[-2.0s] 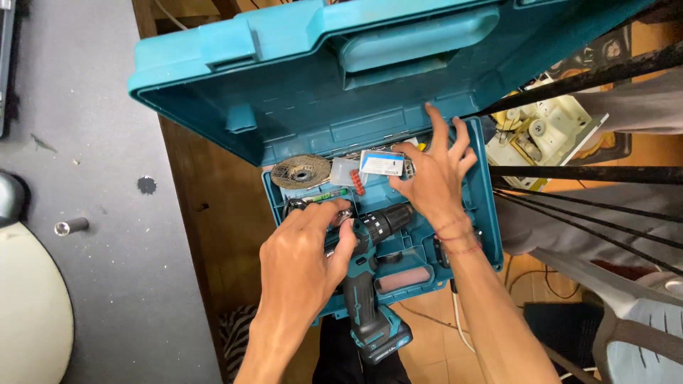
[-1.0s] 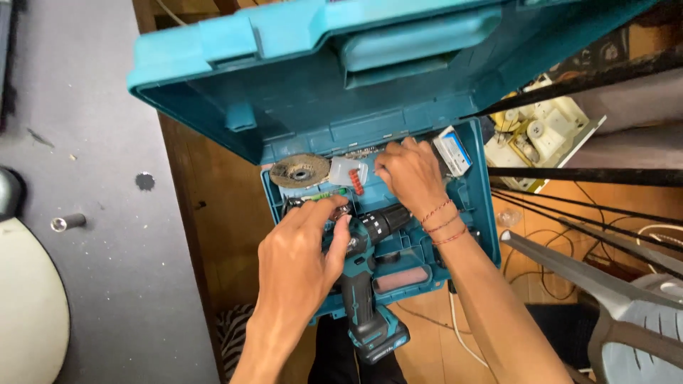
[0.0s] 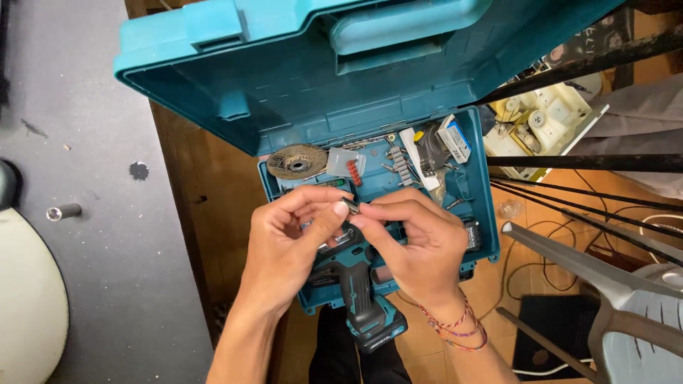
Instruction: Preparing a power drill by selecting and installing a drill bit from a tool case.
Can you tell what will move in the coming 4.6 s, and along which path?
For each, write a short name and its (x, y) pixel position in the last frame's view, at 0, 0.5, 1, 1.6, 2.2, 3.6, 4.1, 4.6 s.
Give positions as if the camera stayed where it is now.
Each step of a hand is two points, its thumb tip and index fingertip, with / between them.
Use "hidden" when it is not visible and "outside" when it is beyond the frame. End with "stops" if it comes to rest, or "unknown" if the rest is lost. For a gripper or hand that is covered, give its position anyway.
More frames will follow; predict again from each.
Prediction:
metal socket adapter bit: (357, 211) (367, 218) (370, 214) (359, 217) (372, 211) (361, 207) (359, 210) (363, 215)
right hand: (355, 220)/(363, 210) (358, 226)/(370, 210) (368, 222)/(375, 208) (361, 227)/(366, 207) (385, 212)/(381, 210) (363, 219)/(365, 209) (358, 225)/(359, 219) (365, 229)/(366, 221)

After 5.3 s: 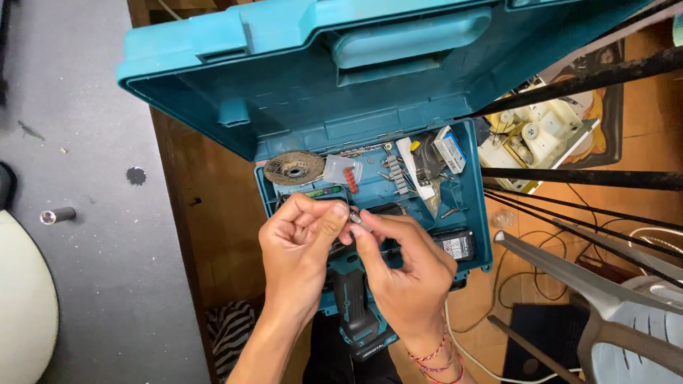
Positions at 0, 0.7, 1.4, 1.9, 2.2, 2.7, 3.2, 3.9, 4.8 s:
short chrome socket: (352, 214) (348, 218) (357, 224) (353, 213) (364, 220) (368, 223) (369, 229) (364, 230) (361, 220)
metal socket adapter bit: (359, 220) (355, 221) (372, 232) (365, 223) (380, 221) (393, 222) (382, 231) (381, 233) (370, 227)
left hand: (345, 208)/(341, 217) (346, 212)/(335, 224) (347, 211)/(337, 229) (351, 214)/(344, 216) (381, 229)/(350, 211) (381, 229)/(357, 215) (365, 228)/(370, 231) (376, 234)/(368, 225) (362, 227)/(359, 222)
right hand: (359, 229)/(364, 216) (351, 232)/(356, 225) (371, 243)/(378, 224) (371, 232)/(376, 220) (385, 231)/(386, 215) (401, 229)/(402, 216) (390, 234)/(386, 226) (388, 239)/(386, 225) (368, 240)/(368, 231)

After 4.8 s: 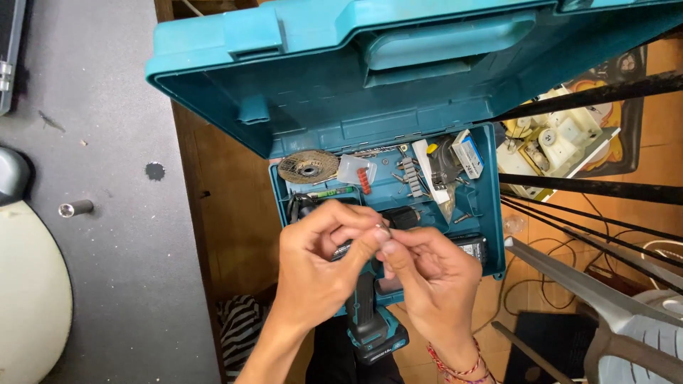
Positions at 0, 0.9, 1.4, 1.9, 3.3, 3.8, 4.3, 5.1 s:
short chrome socket: (382, 226) (370, 221) (368, 224) (367, 226) (408, 249) (453, 296) outside outside
metal socket adapter bit: (388, 233) (378, 229) (374, 232) (370, 235) (417, 257) (476, 310) hidden hidden
left hand: (383, 234)/(380, 229) (367, 214)/(362, 216) (367, 213)/(362, 218) (363, 214)/(360, 216) (403, 233)/(396, 248) (441, 294)/(444, 270) outside/(441, 364) outside
right hand: (386, 246)/(386, 237) (373, 234)/(376, 236) (367, 236)/(367, 240) (366, 239)/(370, 248) (455, 224)/(457, 223) (498, 310)/(467, 310) outside outside

